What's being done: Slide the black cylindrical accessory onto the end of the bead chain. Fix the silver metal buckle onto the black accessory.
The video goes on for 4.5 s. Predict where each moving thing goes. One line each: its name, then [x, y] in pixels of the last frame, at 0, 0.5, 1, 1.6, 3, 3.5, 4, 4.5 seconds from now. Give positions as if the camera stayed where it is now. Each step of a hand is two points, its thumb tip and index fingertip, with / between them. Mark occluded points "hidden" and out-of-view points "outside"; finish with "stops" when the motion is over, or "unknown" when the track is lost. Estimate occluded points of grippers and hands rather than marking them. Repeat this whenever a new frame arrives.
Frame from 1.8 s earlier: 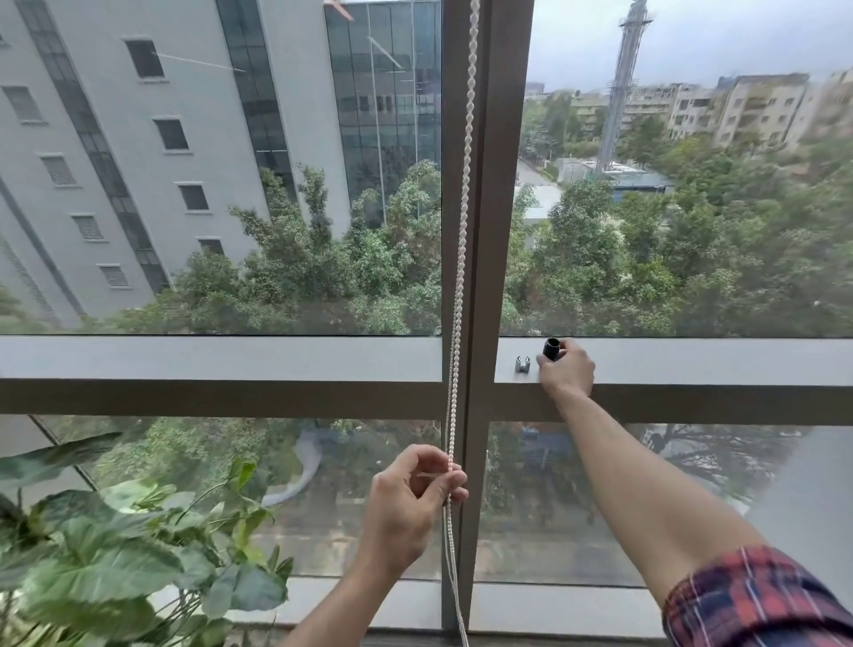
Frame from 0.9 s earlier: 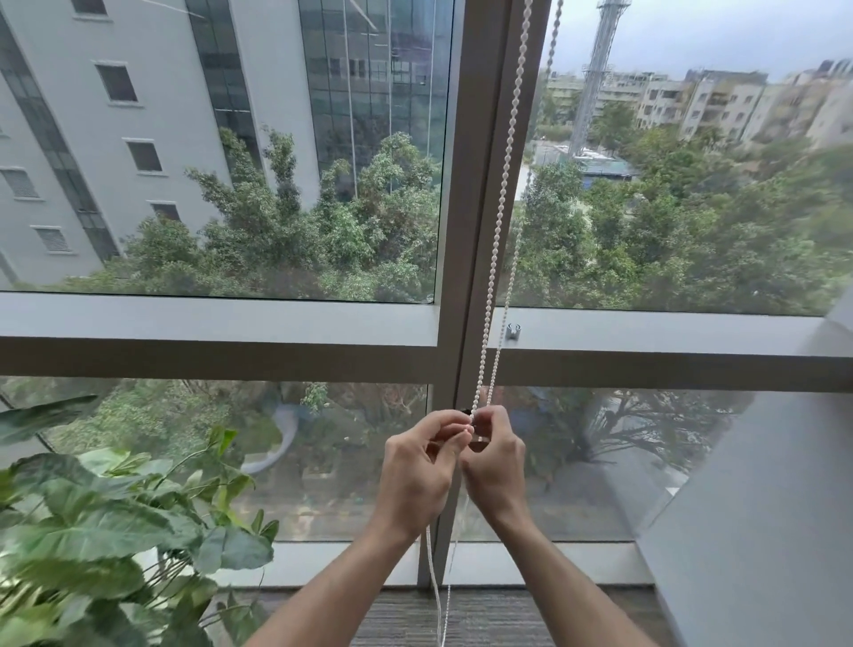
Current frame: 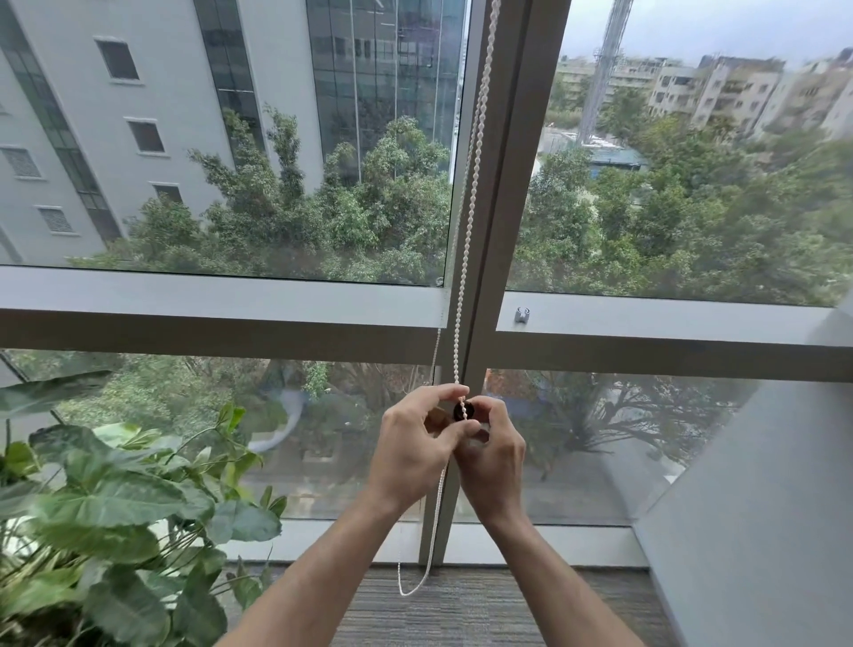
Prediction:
black cylindrical accessory: [464, 412] [456, 423] [457, 424] [457, 425] [463, 420] [448, 418] [446, 421] [448, 426]
silver metal buckle: [521, 316] [521, 316] [521, 316] [521, 316] [507, 349] [474, 403] [462, 411] [456, 417]
left hand: [477, 425]/[468, 389] [469, 435]/[471, 399] [471, 443]/[471, 397] [473, 443]/[474, 401] [477, 442]/[474, 396] [467, 436]/[458, 393] stops
right hand: [453, 426]/[462, 406] [452, 429]/[460, 413] [462, 442]/[470, 414] [512, 425]/[519, 406] [500, 354]/[507, 352] [479, 414]/[472, 378] [467, 416]/[457, 395] [471, 414]/[448, 394]

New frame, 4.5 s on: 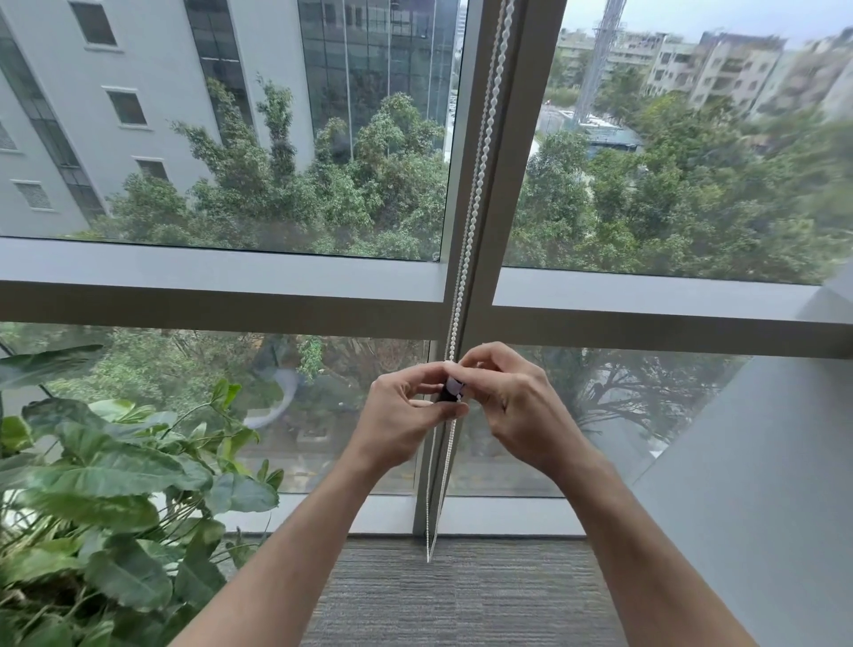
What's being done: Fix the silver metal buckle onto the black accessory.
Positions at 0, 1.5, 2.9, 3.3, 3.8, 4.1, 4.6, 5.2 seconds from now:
black cylindrical accessory: [446, 394] [453, 423] [456, 469] [439, 523] [432, 558] [432, 569] [434, 583] [431, 588]
silver metal buckle: [454, 386] [466, 399] [436, 465] [419, 515] [416, 551] [421, 562] [429, 574] [432, 584]
white bead chain: [456, 320] [472, 326] [454, 360] [432, 387] [437, 416] [431, 433] [430, 472] [432, 485]
left hand: [468, 408]/[465, 369] [468, 426]/[455, 383] [455, 436]/[454, 432] [430, 467]/[432, 462] [435, 492]/[437, 489] [440, 506]/[443, 504] [442, 521]/[445, 517] [443, 530]/[446, 527]
right hand: [470, 382]/[447, 363] [459, 397]/[455, 384] [449, 483]/[445, 462] [430, 538]/[424, 513] [424, 572]/[417, 550] [430, 577]/[422, 556] [429, 595]/[433, 579] [427, 598]/[432, 573]

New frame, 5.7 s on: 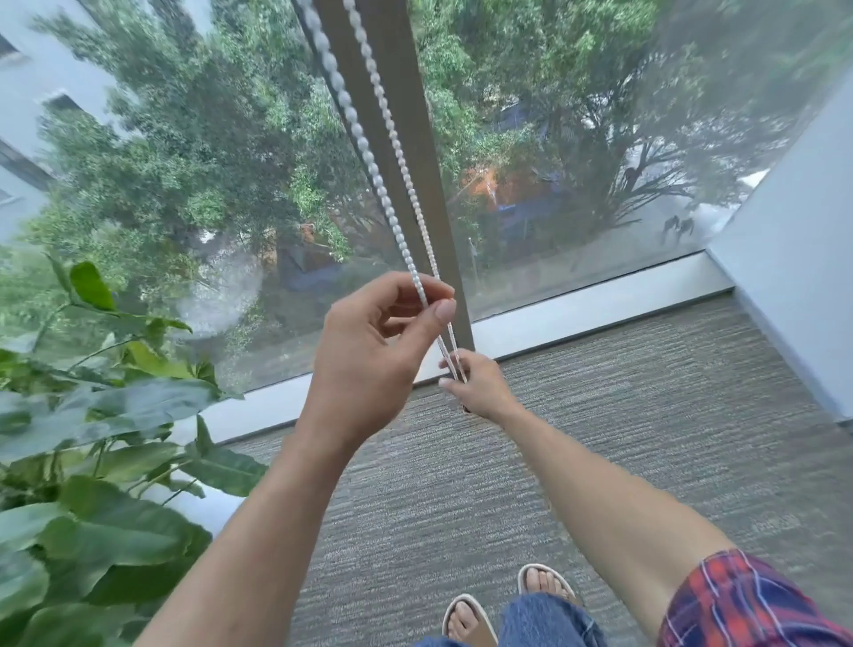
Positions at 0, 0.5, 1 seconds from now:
silver metal buckle: [476, 416] [467, 394] hidden
right hand: [441, 381]/[442, 369] [381, 180]/[371, 160] unknown

